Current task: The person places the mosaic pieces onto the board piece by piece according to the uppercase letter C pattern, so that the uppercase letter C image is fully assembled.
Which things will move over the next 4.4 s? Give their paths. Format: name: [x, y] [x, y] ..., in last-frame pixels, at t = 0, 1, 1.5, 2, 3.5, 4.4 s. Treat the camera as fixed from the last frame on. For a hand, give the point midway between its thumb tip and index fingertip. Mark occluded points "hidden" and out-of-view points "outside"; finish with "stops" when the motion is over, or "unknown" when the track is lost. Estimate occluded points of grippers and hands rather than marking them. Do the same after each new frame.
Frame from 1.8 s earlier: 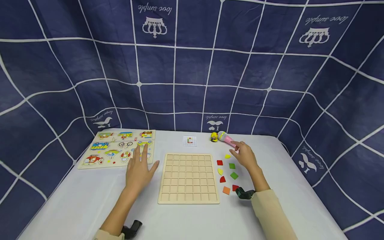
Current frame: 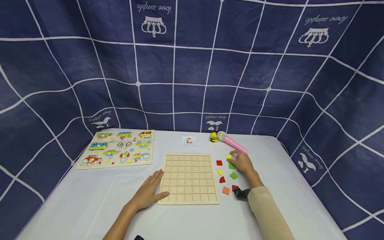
yellow quarter-circle mosaic piece: [229, 157] [227, 154] [204, 154] [195, 162] stops
red square mosaic piece: [219, 163] [219, 163] [219, 163] [219, 163] [219, 162] [198, 155]
right hand: [228, 159] [226, 156] [203, 155] [192, 164] [219, 165] [198, 157]

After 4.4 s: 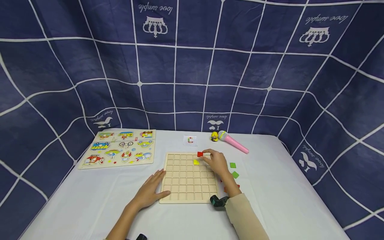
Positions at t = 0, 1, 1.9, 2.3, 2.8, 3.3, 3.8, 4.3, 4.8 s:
red square mosaic piece: [200, 154] [190, 162] stops
yellow quarter-circle mosaic piece: [222, 171] [222, 171] [222, 171] [221, 167] [221, 167] [211, 157] [186, 156] [183, 162] [184, 162]
right hand: [199, 156] [189, 163] [221, 171] [218, 170] [221, 170] [211, 159] [186, 158] [182, 163] [183, 162]

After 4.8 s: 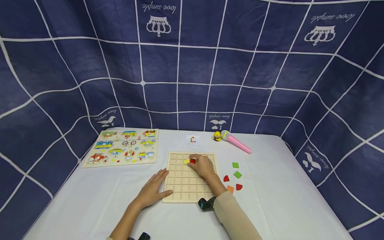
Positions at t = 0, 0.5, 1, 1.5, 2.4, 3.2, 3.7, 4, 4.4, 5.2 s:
green square mosaic piece: [236, 165] [235, 165] [235, 164] [235, 165] [199, 157] [186, 167] stops
right hand: [186, 162] [218, 159] [236, 165] [237, 167] [200, 159] [185, 169] [189, 167] [202, 166] [225, 170] [241, 176]

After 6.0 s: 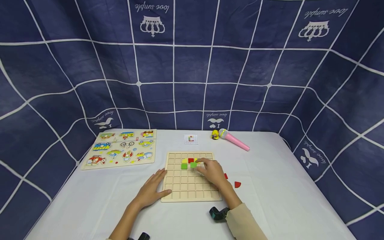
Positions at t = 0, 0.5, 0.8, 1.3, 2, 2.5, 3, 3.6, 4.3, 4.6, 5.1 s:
green square mosaic piece: [194, 165] [185, 172] stops
red quarter-circle mosaic piece: [226, 176] [226, 176] [226, 176] [226, 176] [224, 176] [226, 174] [226, 174] [223, 170] [187, 176] [185, 179] [184, 179]
right hand: [194, 167] [184, 174] [183, 174] [191, 173] [220, 178] [226, 177] [227, 176] [223, 174] [186, 179] [183, 182] [184, 182]

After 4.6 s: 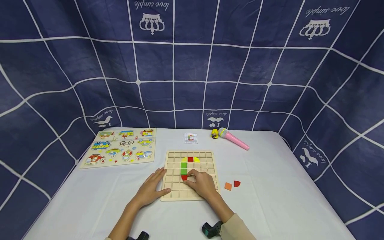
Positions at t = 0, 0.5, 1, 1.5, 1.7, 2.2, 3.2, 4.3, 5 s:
orange square mosaic piece: [228, 186] [228, 186] [228, 186] [228, 186] [229, 186] [218, 176] [191, 178] stops
right hand: [183, 181] [183, 181] [205, 182] [225, 189] [227, 189] [216, 179] [187, 180] [235, 187] [234, 186]

